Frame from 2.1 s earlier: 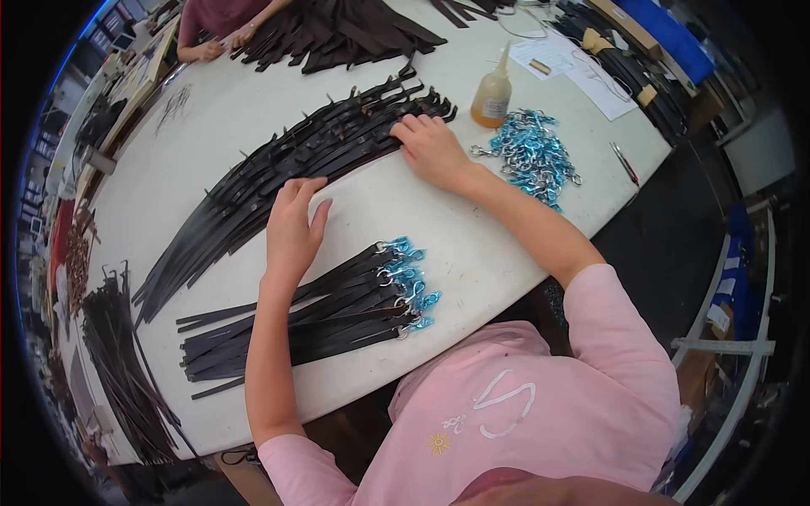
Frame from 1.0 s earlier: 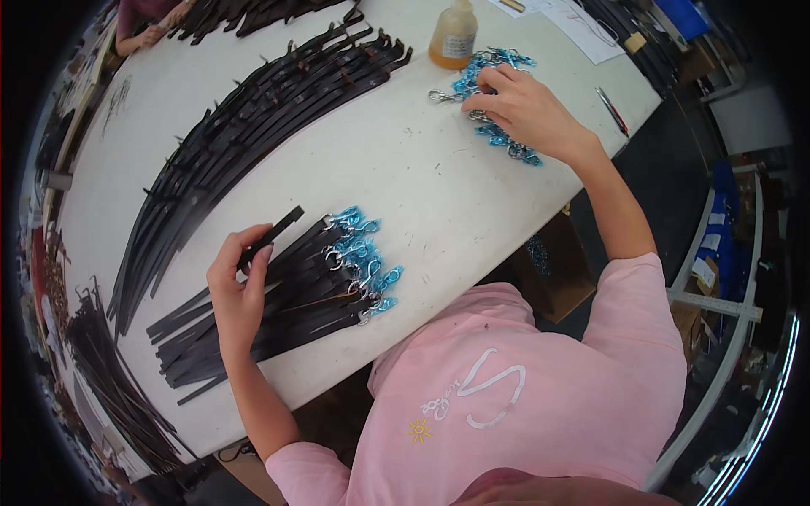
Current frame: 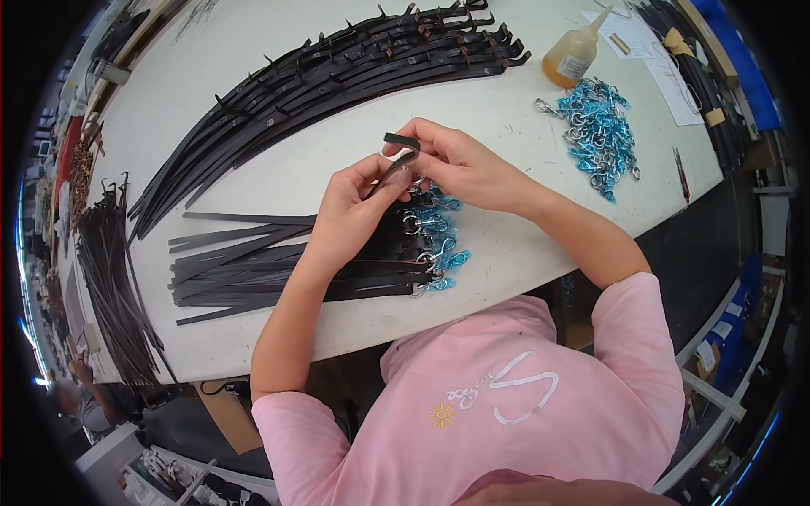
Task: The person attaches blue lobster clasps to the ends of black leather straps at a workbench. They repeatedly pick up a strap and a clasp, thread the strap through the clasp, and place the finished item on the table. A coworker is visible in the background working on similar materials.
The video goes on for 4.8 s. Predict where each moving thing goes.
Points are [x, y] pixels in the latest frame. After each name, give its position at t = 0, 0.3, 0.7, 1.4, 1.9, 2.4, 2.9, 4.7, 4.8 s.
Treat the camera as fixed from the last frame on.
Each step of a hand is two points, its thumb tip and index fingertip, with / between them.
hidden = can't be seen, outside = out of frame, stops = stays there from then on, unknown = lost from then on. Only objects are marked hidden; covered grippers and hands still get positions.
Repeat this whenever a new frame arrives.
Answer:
black leather strap: [377, 182] [366, 162] [366, 164] [363, 183] [366, 178] [345, 182] [357, 177] [303, 219] [304, 220]
blue lobster clasp: [395, 154] [408, 165] [407, 169] [413, 178] [408, 175] [437, 159] [433, 150] [430, 170] [431, 169]
left hand: [406, 174]/[412, 179] [390, 164]/[393, 178] [388, 165]/[393, 178] [394, 175]/[392, 172] [392, 170]/[390, 169] [386, 174]/[382, 158] [388, 174]/[382, 160] [406, 180]/[408, 189] [406, 180]/[407, 190]
right hand: [405, 157]/[387, 149] [422, 157]/[410, 158] [419, 165]/[413, 163] [423, 182]/[422, 171] [417, 163]/[426, 160] [441, 155]/[443, 143] [436, 150]/[436, 139] [420, 179]/[419, 170] [419, 179]/[419, 170]

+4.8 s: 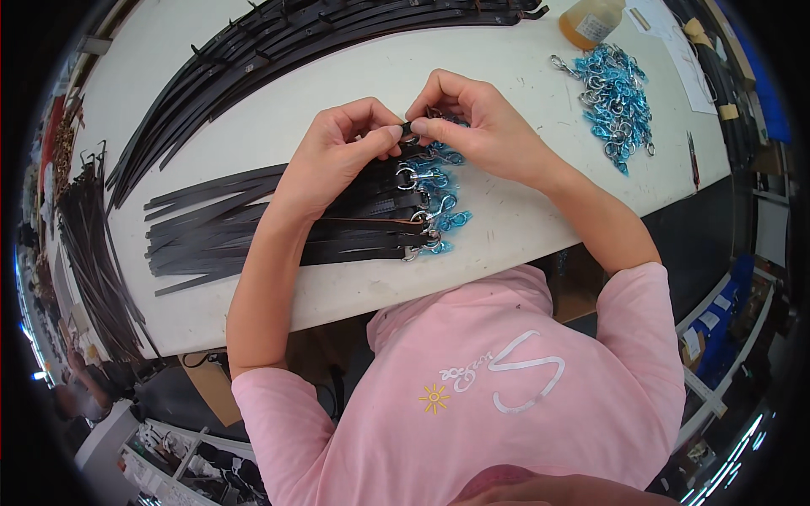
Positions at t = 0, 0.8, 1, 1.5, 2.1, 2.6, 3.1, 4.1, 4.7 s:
black leather strap: [281, 175] [274, 174] [276, 175] [280, 175] [283, 159] [290, 148] [290, 150] [294, 151] [297, 152]
blue lobster clasp: [430, 118] [435, 115] [443, 121] [431, 116] [431, 120] [440, 117] [433, 121] [437, 108] [446, 106]
left hand: [401, 129]/[402, 140] [399, 131]/[403, 138] [400, 131]/[403, 139] [401, 132]/[404, 142] [392, 141]/[393, 122] [407, 143]/[411, 118] [399, 139]/[405, 119] stops

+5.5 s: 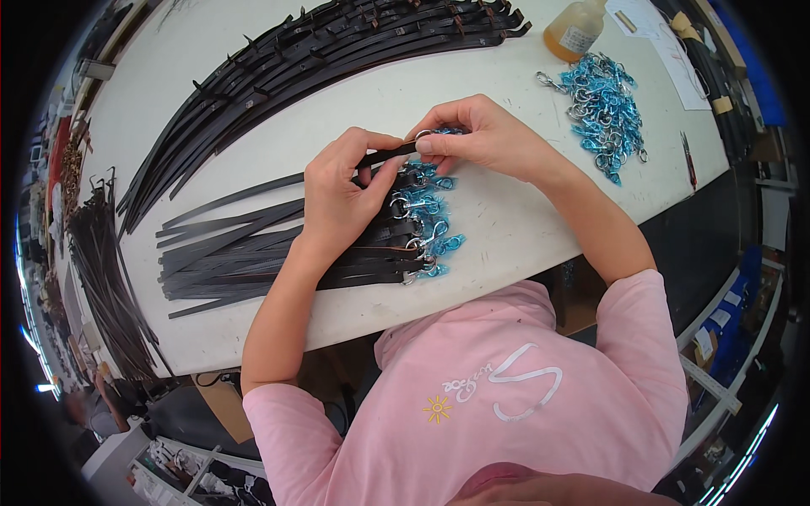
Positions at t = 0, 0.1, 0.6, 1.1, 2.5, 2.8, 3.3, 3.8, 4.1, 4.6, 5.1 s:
black leather strap: [296, 178] [298, 178] [299, 178] [305, 160] [307, 169] [303, 171] [301, 171] [306, 170] stops
blue lobster clasp: [438, 132] [438, 132] [435, 135] [439, 116] [445, 117] stops
left hand: [395, 160]/[392, 149] [396, 160]/[393, 149] [398, 161]/[395, 148] [401, 136]/[399, 130] [402, 136]/[409, 144] [399, 135]/[410, 143] [396, 131]/[410, 140] stops
right hand: [417, 145]/[409, 145] [417, 145]/[411, 145] [415, 145]/[413, 148] [419, 121]/[421, 126] [421, 128]/[425, 133] stops

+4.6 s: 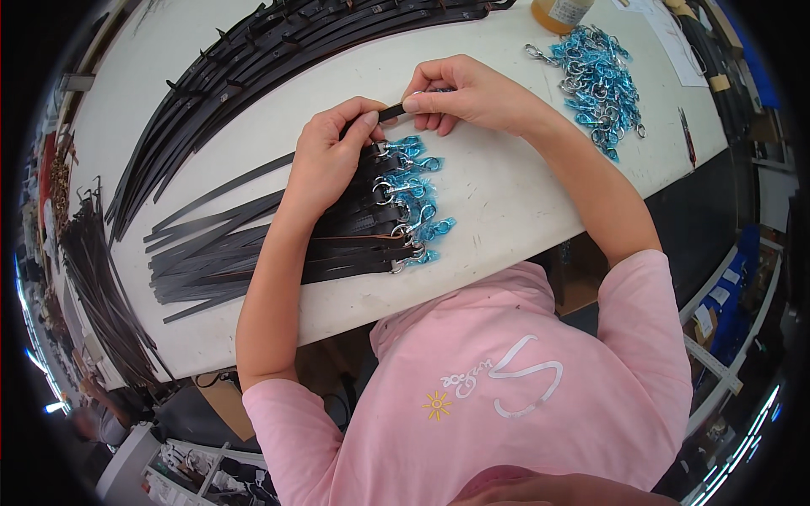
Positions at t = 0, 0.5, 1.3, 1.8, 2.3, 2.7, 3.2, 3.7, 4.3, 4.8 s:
left hand: [374, 116]/[386, 117] [374, 116]/[387, 117] [375, 116]/[387, 118] [384, 120]/[389, 120] [391, 114]/[390, 118] [391, 114]/[391, 118] [391, 114]/[389, 120] [393, 120]/[386, 115] stops

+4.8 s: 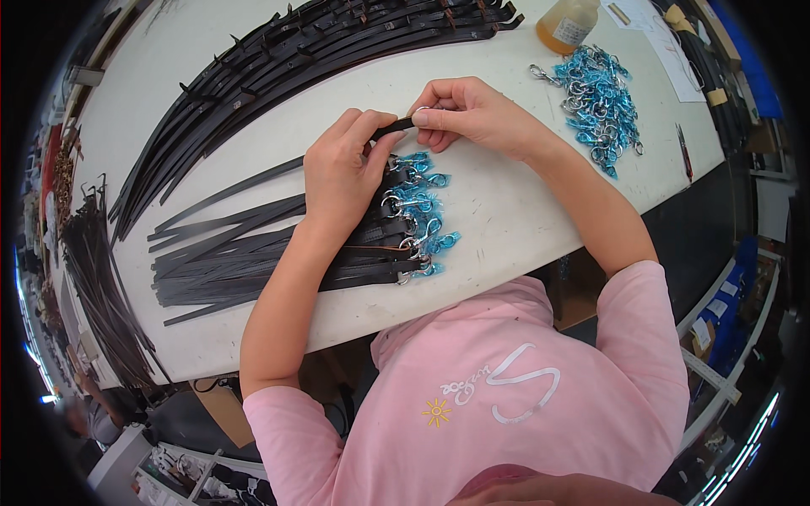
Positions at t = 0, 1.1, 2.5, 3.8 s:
black leather strap: [295, 163] [296, 165] [301, 169] [302, 180]
left hand: [399, 136]/[391, 124] [394, 134]/[387, 119] [403, 148]/[395, 136] [399, 162]/[394, 148]

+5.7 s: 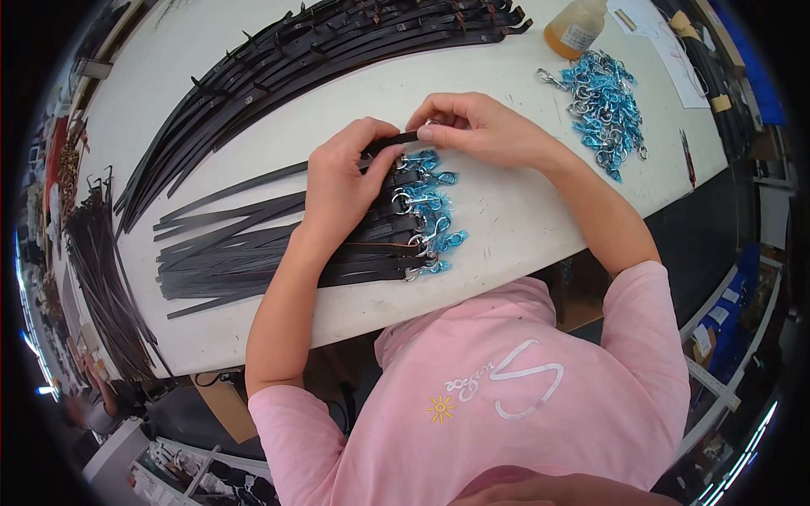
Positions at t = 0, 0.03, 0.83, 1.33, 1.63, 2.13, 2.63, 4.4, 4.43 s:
black leather strap: [295, 168] [295, 169] [285, 206] stops
blue lobster clasp: [432, 125] [433, 127] [416, 159] stops
black leather strap: [304, 86] [304, 86] [293, 92] [414, 55] [246, 77] [299, 166] [306, 164] [306, 157] [307, 156]
silver lobster clasp: [548, 78] [548, 78] [548, 78] [548, 78] [548, 78] [563, 42] [534, 87] [553, 85] [553, 85]
left hand: [395, 149]/[390, 136] [399, 151]/[395, 138] [246, 195]/[239, 204] [403, 82]/[423, 46] [252, 98]/[270, 50] [313, 162]/[344, 125] [331, 155]/[354, 129] [335, 151]/[340, 143] [334, 151]/[339, 143]
right hand: [423, 134]/[414, 133] [423, 138]/[417, 136] [449, 52]/[445, 44] [458, 50]/[463, 36] [561, 79]/[565, 68] [568, 58]/[563, 57] [550, 93]/[552, 94] [614, 74]/[613, 69] [617, 73]/[615, 68]

